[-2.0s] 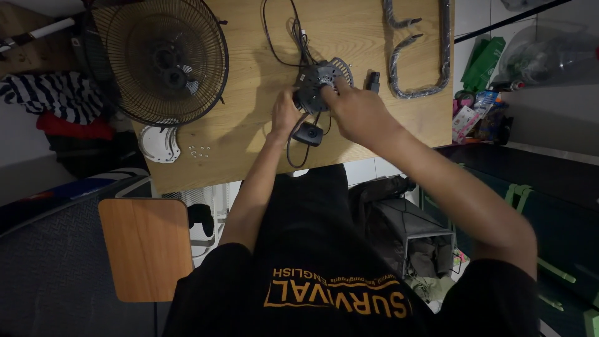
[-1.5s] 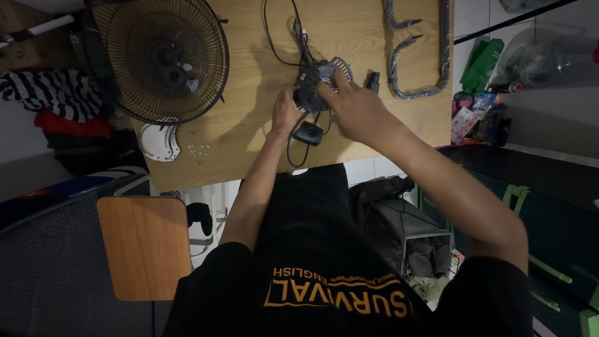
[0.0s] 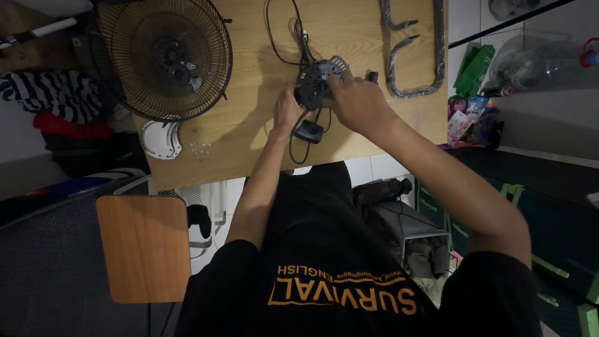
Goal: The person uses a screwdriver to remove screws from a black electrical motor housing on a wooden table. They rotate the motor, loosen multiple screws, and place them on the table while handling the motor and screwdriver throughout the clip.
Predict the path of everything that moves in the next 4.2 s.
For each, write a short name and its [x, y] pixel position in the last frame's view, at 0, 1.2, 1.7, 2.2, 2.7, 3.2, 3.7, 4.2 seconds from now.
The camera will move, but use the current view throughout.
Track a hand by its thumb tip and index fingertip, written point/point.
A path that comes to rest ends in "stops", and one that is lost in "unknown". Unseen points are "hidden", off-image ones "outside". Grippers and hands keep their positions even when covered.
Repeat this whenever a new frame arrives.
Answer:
black and orange screwdriver: [331, 91] hidden [319, 74] [323, 78] [328, 83] [334, 86] [351, 118] [336, 118]
left hand: [313, 110]/[296, 85] [312, 105]/[298, 82] [309, 99]/[292, 81] [310, 99]/[293, 78] [308, 104]/[288, 73] [308, 107]/[291, 82] stops
right hand: [328, 103]/[336, 85] [338, 105]/[329, 83] [332, 87]/[329, 84] [332, 102]/[320, 73] [329, 98]/[325, 69] [329, 94]/[330, 77] [368, 110]/[366, 107] [348, 120]/[351, 113]

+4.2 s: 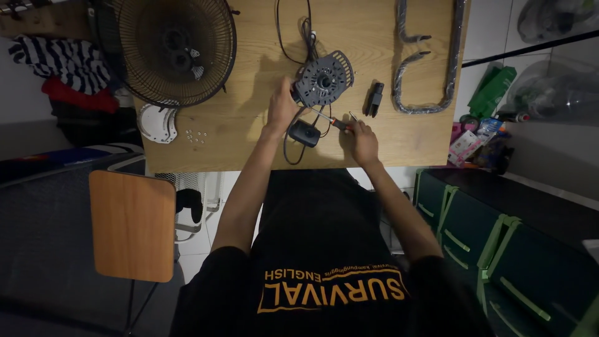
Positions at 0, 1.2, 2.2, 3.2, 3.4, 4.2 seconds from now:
black fan motor housing with cord: [323, 81] [333, 77] [307, 72] [286, 77] [286, 77] [278, 77]
left hand: [311, 109]/[293, 85] [328, 126]/[345, 109] [304, 100]/[295, 96] [262, 108]/[258, 99] [262, 110]/[256, 96] [262, 106]/[253, 92]
right hand: [348, 129]/[351, 123] [343, 83]/[330, 73] [346, 80]/[328, 75] [348, 94]/[350, 89] [356, 92]/[358, 87] [297, 51]/[294, 61]

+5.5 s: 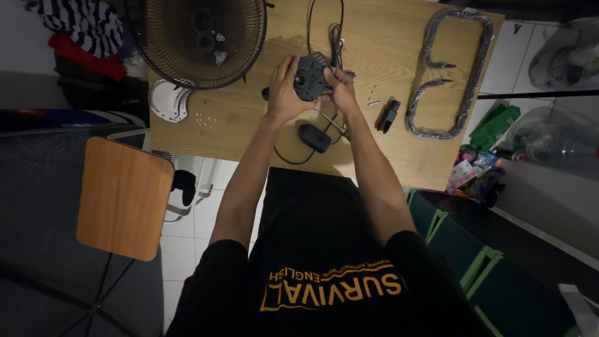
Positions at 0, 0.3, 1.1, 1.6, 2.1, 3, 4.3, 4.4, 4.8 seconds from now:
black fan motor housing with cord: [310, 79] [313, 81] [330, 83] [348, 76] [354, 70] [361, 83] [358, 103] [353, 92] [372, 69]
left hand: [317, 100]/[297, 56] [316, 103]/[293, 58] [318, 88]/[311, 51] [330, 94]/[325, 65] [333, 96]/[330, 77] [353, 115]/[340, 74] [362, 152]/[346, 69] [354, 146]/[320, 72] [342, 118]/[354, 117]
right hand: [327, 69]/[320, 73] [341, 72]/[335, 67] [356, 83]/[361, 65] [380, 66]/[370, 58] [374, 60]/[374, 49] [397, 72]/[367, 57] [390, 85]/[357, 67] [387, 82]/[360, 68] [393, 83]/[356, 67]

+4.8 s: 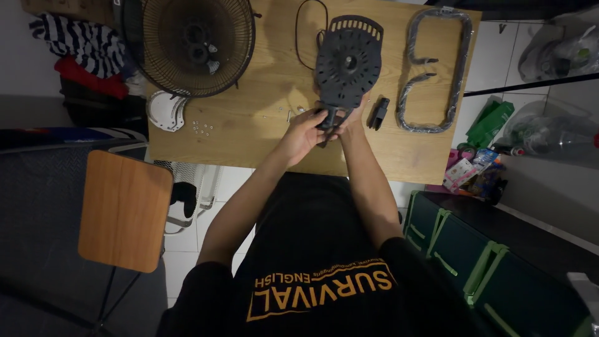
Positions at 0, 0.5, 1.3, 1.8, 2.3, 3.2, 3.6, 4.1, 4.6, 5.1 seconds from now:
black fan motor housing with cord: [348, 65] [343, 65] [348, 69] [355, 96] [357, 100] [353, 100] [362, 93] [362, 100] [361, 101] [366, 80]
left hand: [321, 113]/[334, 112] [334, 117]/[339, 119] [352, 123]/[343, 120] [352, 149]/[351, 136] [347, 150]/[346, 140] [341, 159]/[343, 143] [350, 150]/[344, 135] [345, 158]/[345, 143] [345, 161]/[346, 148] [344, 132]/[343, 111]
right hand: [370, 77]/[333, 64] [371, 81]/[341, 70] [385, 76]/[362, 61] [374, 85]/[350, 73] [371, 88]/[348, 75] [362, 89]/[340, 75] [355, 85]/[331, 72] [352, 85]/[329, 70] stops

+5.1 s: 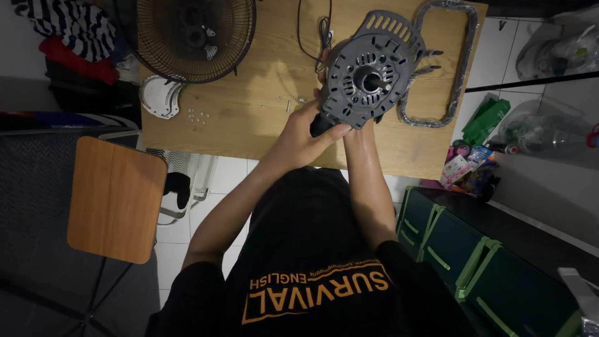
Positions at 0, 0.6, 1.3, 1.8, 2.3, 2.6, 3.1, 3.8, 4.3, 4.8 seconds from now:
black fan motor housing with cord: [370, 73] [364, 74] [362, 86] [352, 91] [361, 97] [360, 98] [359, 100] [349, 101] [325, 93] [354, 112]
left hand: [346, 127]/[345, 105] [344, 135]/[337, 119] [344, 147]/[338, 124] [327, 150]/[333, 137] [330, 145]/[327, 132] [332, 148]/[330, 134] [328, 149]/[325, 134] [327, 144]/[322, 130] [310, 139]/[310, 126] [312, 154]/[310, 133]
right hand: [352, 79]/[333, 60] [346, 84]/[329, 67] [342, 88]/[327, 70] [341, 90]/[328, 70] [337, 92]/[326, 70] [336, 92]/[324, 70] [333, 91]/[324, 67] [326, 95]/[315, 67] [338, 133]/[357, 75] [344, 136]/[353, 80]

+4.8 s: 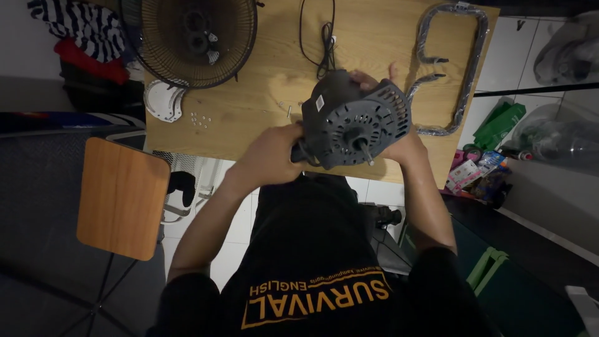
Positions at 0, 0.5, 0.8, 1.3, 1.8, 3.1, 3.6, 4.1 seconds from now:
black fan motor housing with cord: [355, 120] [354, 121] [353, 122] [367, 118] [374, 114] [356, 126] stops
left hand: [311, 162]/[310, 139] [308, 158]/[307, 132] [322, 150]/[300, 112] [314, 155]/[302, 120] [321, 140]/[310, 118] [317, 167]/[311, 97] [306, 163]/[305, 100] [308, 158]/[299, 128]
right hand: [344, 143]/[354, 88] [345, 145]/[360, 97] [343, 151]/[360, 98] [352, 142]/[377, 82] [355, 134]/[381, 76] [342, 153]/[363, 99] [342, 154]/[362, 99] [341, 145]/[361, 94]

